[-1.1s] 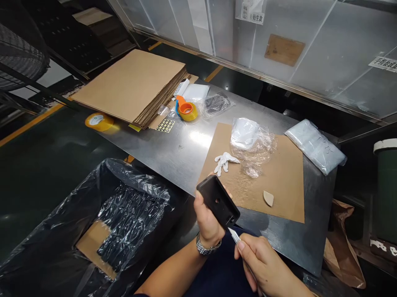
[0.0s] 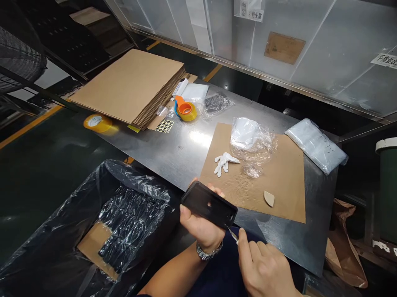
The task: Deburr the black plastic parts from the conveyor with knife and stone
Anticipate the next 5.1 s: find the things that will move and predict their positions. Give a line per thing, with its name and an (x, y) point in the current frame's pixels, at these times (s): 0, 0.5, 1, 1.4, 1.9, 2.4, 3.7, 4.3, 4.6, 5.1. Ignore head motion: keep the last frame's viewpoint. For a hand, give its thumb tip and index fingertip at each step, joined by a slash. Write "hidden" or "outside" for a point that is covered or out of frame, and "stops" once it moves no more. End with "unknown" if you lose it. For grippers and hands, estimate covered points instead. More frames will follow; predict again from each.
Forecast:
black plastic housing: (209, 205) (211, 204) (220, 203) (222, 202) (221, 203) (219, 202) (237, 213) (238, 212) (235, 211) (227, 207)
utility knife: (237, 240) (237, 237) (247, 235) (243, 246) (244, 248) (256, 261) (258, 245) (265, 246) (279, 225) (262, 237)
left hand: (183, 201)/(198, 179) (184, 199)/(200, 181) (204, 185)/(223, 188) (204, 185)/(227, 189) (203, 186)/(221, 179) (200, 186)/(224, 189) (230, 190)/(240, 205) (232, 190)/(242, 202) (227, 187)/(241, 199) (210, 186)/(232, 193)
right hand: (248, 249)/(240, 231) (253, 249)/(241, 228) (244, 237)/(242, 250) (239, 245)/(236, 262) (238, 247)/(236, 264) (245, 237)/(238, 257) (241, 246)/(237, 249) (245, 246)/(240, 247) (259, 224)/(259, 226) (267, 246)/(263, 237)

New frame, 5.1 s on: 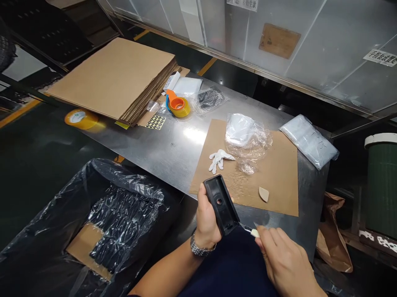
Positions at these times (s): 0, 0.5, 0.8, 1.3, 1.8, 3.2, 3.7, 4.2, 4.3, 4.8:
black plastic housing: (221, 205) (220, 206) (220, 206) (223, 205) (227, 206) (228, 206) (229, 215) (234, 226) (234, 230) (237, 234)
utility knife: (256, 233) (253, 236) (252, 236) (252, 234) (257, 233) (266, 197) (246, 197) (244, 187) stops
left hand: (203, 184)/(226, 190) (201, 185)/(224, 189) (202, 185)/(224, 192) (208, 183)/(228, 191) (215, 181)/(233, 192) (222, 182)/(237, 191) (229, 193)/(238, 199) (238, 199)/(243, 207) (238, 199)/(244, 207) (237, 203)/(248, 221)
right hand: (261, 241)/(257, 232) (259, 243)/(256, 234) (259, 243)/(256, 232) (260, 241)/(256, 227) (262, 235)/(267, 245) (256, 198)/(257, 207) (243, 205)/(240, 198) (228, 236)/(223, 234) (232, 225)/(225, 226) (243, 199)/(238, 200)

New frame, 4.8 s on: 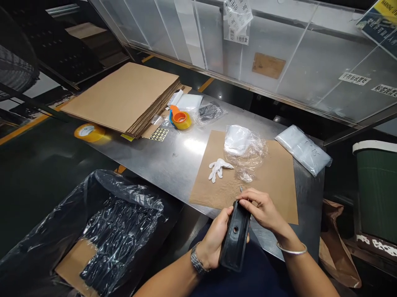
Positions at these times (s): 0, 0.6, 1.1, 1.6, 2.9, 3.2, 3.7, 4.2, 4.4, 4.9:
black plastic housing: (235, 235) (233, 227) (232, 228) (228, 220) (226, 187) (226, 192) stops
small clear plastic bag: hidden hidden hidden hidden (240, 143) (241, 147) (237, 172) (239, 173) (237, 174) (229, 180)
left hand: (235, 207)/(245, 223) (230, 203)/(237, 206) (228, 202)/(243, 209) (223, 197)/(236, 205) (224, 185)/(223, 179) (224, 172)/(226, 170) (236, 164)/(236, 171) (232, 168)/(233, 171) (233, 174)/(233, 178) (225, 174)/(229, 176)
right hand: (240, 203)/(236, 204) (240, 217)/(240, 213) (246, 200)/(240, 209) (235, 206)/(234, 211) (237, 145)/(238, 142) (240, 146)/(241, 146) (239, 167)/(239, 169) (239, 176)/(241, 182) (237, 176)/(240, 183) (239, 177)/(239, 173)

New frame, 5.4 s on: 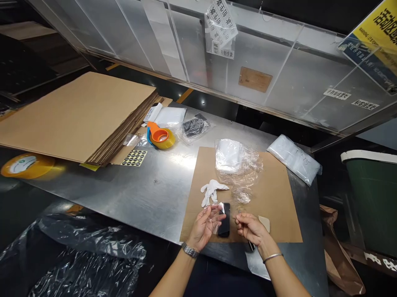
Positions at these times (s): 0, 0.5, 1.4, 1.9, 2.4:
black plastic housing: (224, 220) (224, 220) (238, 226) (228, 236) (229, 230)
small clear plastic bag: (217, 216) (223, 212) (219, 208) (223, 209) (225, 212)
left hand: (214, 206)/(218, 207) (223, 212)/(224, 219) (211, 213)/(215, 209) (222, 218)/(222, 217) (222, 220)/(225, 217)
right hand: (236, 217)/(238, 221) (224, 218)/(230, 222) (240, 230)/(238, 232) (233, 236)/(232, 242) (234, 233)/(234, 233)

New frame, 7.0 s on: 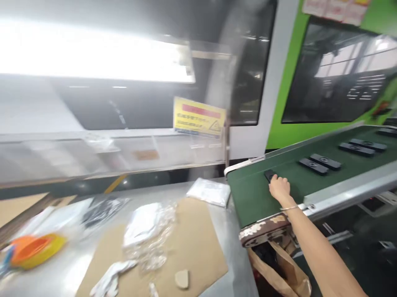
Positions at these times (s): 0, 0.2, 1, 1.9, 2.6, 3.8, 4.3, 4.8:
beige wedge-shaped stone: (182, 279) (182, 279) outside outside outside outside (169, 284) (169, 281)
black plastic housing: (270, 177) (211, 218) outside outside outside outside outside outside
right hand: (264, 180)/(266, 175) (215, 228)/(216, 214) outside/(102, 295) outside outside outside (162, 288)/(162, 274) outside

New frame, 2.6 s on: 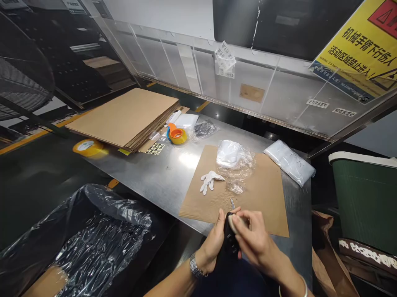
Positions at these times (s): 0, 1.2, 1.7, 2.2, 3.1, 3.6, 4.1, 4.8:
utility knife: (233, 205) (233, 205) (233, 205) (233, 205) (233, 205) (233, 205) (233, 205) (241, 225)
beige wedge-shaped stone: (233, 223) (231, 256) (255, 218) (255, 216) (254, 212) stops
black plastic housing: (230, 236) (229, 227) (232, 234) (235, 247) (231, 248) (231, 243) (222, 238) (205, 213)
left hand: (222, 209)/(243, 215) (225, 206)/(236, 213) (228, 213)/(232, 203) (239, 236)/(240, 230) (235, 240)/(235, 239) (235, 237)/(235, 234) (219, 213)/(236, 228) (194, 198)/(210, 200)
right hand: (243, 235)/(234, 216) (236, 268)/(226, 246) (255, 220)/(255, 210) (251, 229)/(246, 216) (244, 234)/(242, 233) (243, 231)/(240, 228) (244, 206)/(240, 211) (238, 229)/(235, 232)

